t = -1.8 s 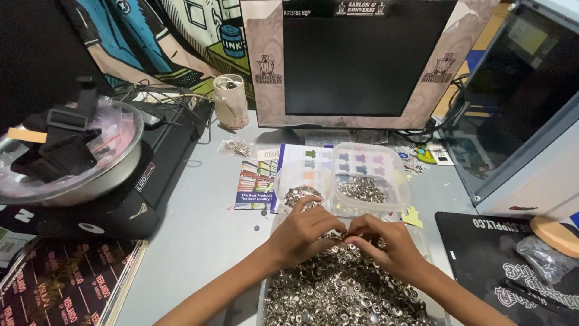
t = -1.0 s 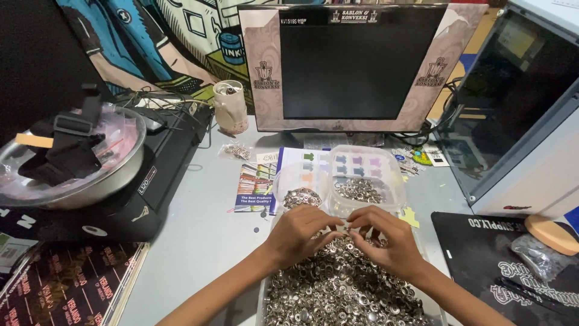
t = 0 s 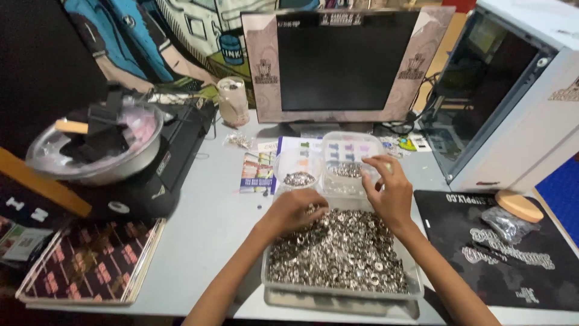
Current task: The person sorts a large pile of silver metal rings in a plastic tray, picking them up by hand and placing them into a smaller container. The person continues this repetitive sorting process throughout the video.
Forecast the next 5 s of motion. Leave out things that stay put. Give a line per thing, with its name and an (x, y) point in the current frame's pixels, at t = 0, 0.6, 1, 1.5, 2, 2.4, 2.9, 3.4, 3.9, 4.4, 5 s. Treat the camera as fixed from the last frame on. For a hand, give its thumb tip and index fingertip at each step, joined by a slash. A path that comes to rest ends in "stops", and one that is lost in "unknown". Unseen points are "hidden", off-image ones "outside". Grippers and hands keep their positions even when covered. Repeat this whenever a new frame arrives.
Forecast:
small silver metal ring: hidden hidden hidden hidden (329, 200) (328, 198) (329, 186) (341, 179) hidden hidden hidden
left hand: (327, 212)/(327, 209) (338, 252)/(308, 218) (342, 259)/(314, 224) (331, 211)/(328, 194) (323, 205)/(330, 203) (321, 206)/(325, 199) (326, 193)/(326, 185) (322, 195)/(323, 188) (320, 206)/(324, 203) (315, 201)/(321, 199) (319, 200)/(325, 193)
right hand: (364, 172)/(365, 162) (360, 246)/(358, 230) (336, 238)/(338, 228) (328, 203)/(332, 201) (332, 203)/(329, 200) (333, 206)/(327, 197) (339, 191)/(331, 184) (345, 181)/(339, 178) (353, 172)/(354, 141) (333, 214)/(335, 209) (341, 198)/(333, 186)

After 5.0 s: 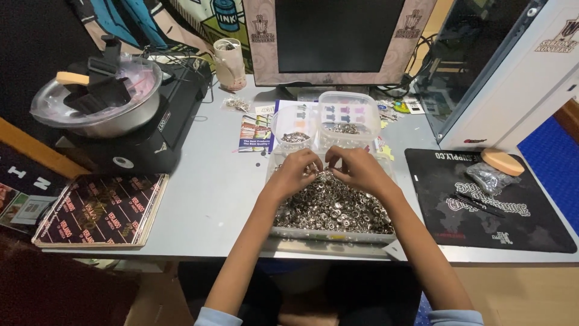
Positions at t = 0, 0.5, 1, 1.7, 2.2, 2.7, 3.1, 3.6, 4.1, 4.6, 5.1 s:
small round clear plastic container: (295, 129) (295, 129) (295, 129) (295, 129) (295, 129) (295, 129) (297, 127) (307, 127) (326, 180) (329, 190) (331, 192)
small silver metal ring: (325, 168) (324, 166) (314, 159) hidden hidden hidden hidden hidden hidden hidden hidden
left hand: (314, 177)/(319, 171) (320, 170)/(321, 165) (312, 162)/(314, 157) (291, 148)/(301, 134) (294, 153)/(300, 143) (288, 151)/(287, 146) (287, 144)/(286, 140) (297, 154)/(296, 149) (308, 208)/(306, 205) (312, 216)/(308, 213) (314, 219)/(310, 213)
right hand: (334, 174)/(325, 163) (330, 172)/(326, 161) (331, 174)/(326, 166) (317, 196)/(311, 187) (319, 184)/(321, 182) (325, 175)/(326, 176) (327, 168)/(334, 171) (341, 149)/(348, 149) (356, 144)/(353, 143) (356, 143)/(350, 139) (349, 149)/(350, 118)

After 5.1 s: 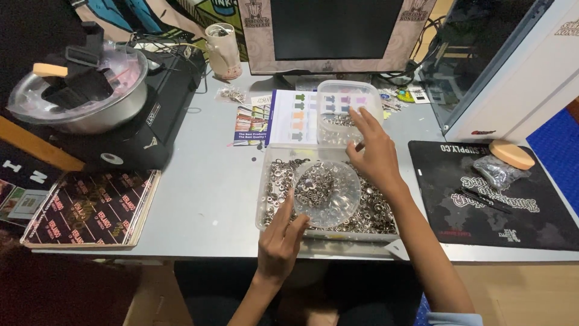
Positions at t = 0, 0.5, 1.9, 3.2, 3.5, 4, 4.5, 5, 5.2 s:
small round clear plastic container: (327, 192) (326, 193) (318, 181) (297, 116) (293, 120) stops
small silver metal ring: hidden hidden hidden hidden hidden hidden hidden (319, 108) (312, 123)
left hand: (310, 220)/(305, 214) (310, 220)/(305, 215) (303, 210)/(301, 203) (292, 141)/(291, 120) (323, 200)/(320, 174) (300, 172)/(303, 163) (297, 141)/(293, 142) (320, 124)/(320, 110) (312, 133)/(315, 119)
right hand: (348, 143)/(349, 110) (361, 156)/(344, 158) (334, 191)/(341, 190) (317, 204)/(308, 181) (338, 203)/(319, 188) (347, 175)/(343, 171) (336, 172)/(328, 169) (315, 112)/(321, 102) (310, 126)/(312, 118)

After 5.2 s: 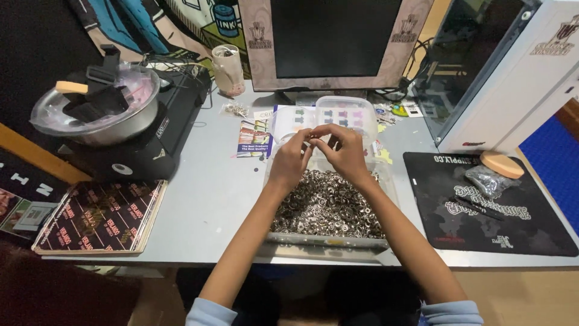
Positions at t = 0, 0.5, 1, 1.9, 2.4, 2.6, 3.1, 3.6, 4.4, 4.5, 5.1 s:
small silver metal ring: (310, 137) (338, 133) hidden hidden hidden hidden hidden hidden hidden hidden hidden
left hand: (311, 146)/(313, 133) (323, 185)/(321, 178) (313, 191)/(314, 184) (311, 181)/(316, 174) (313, 176)/(318, 169) (312, 177)/(318, 168) (312, 179)/(316, 171) (318, 171)/(316, 163) (315, 170)/(313, 166) (315, 173)/(314, 169) (319, 163)/(319, 153)
right hand: (309, 139)/(310, 131) (340, 137)/(335, 129) (323, 172)/(332, 175) (325, 176)/(323, 173) (328, 174)/(329, 178) (328, 180)/(328, 179) (328, 179)/(324, 177) (322, 164)/(320, 157) (325, 161)/(323, 154) (324, 161)/(322, 156) (321, 162)/(318, 149)

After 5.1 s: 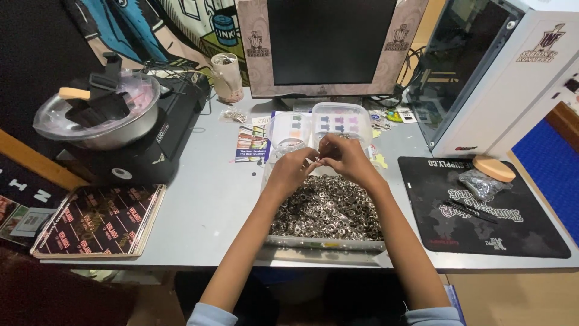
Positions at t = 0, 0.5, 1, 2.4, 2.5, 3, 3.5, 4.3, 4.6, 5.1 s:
small silver metal ring: (318, 159) (295, 142) hidden hidden hidden hidden hidden hidden hidden hidden
left hand: (317, 165)/(317, 155) (294, 147)/(294, 144) (307, 157)/(315, 150) (315, 187)/(318, 173) (311, 184)/(315, 180) (309, 187)/(311, 180) (313, 189)/(317, 185) (314, 188)/(317, 184) (315, 189)/(316, 184) (316, 192)/(317, 187)
right hand: (319, 164)/(316, 151) (324, 164)/(321, 154) (314, 190)/(311, 180) (324, 176)/(321, 171) (321, 181)/(317, 177) (329, 184)/(325, 179) (324, 185)/(318, 181) stops

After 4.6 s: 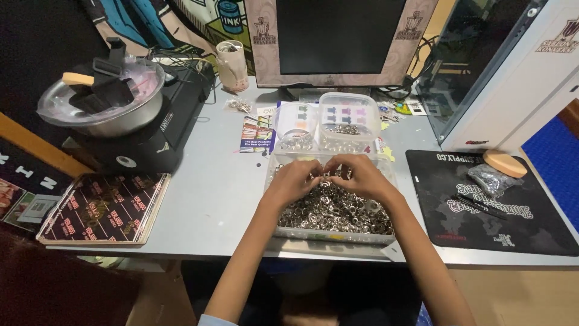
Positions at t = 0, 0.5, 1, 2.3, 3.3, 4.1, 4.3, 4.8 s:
left hand: (319, 181)/(320, 176) (321, 184)/(321, 179) (324, 185)/(324, 175) (323, 191)/(318, 180) (307, 163)/(309, 158) (313, 167)/(315, 166) (313, 171)/(316, 173) (318, 184)/(319, 177)
right hand: (329, 179)/(324, 172) (328, 181)/(324, 174) (329, 179)/(325, 174) (327, 181)/(327, 177) (331, 180)/(325, 171) (338, 192)/(333, 182) (338, 184)/(337, 177) (328, 182)/(325, 178)

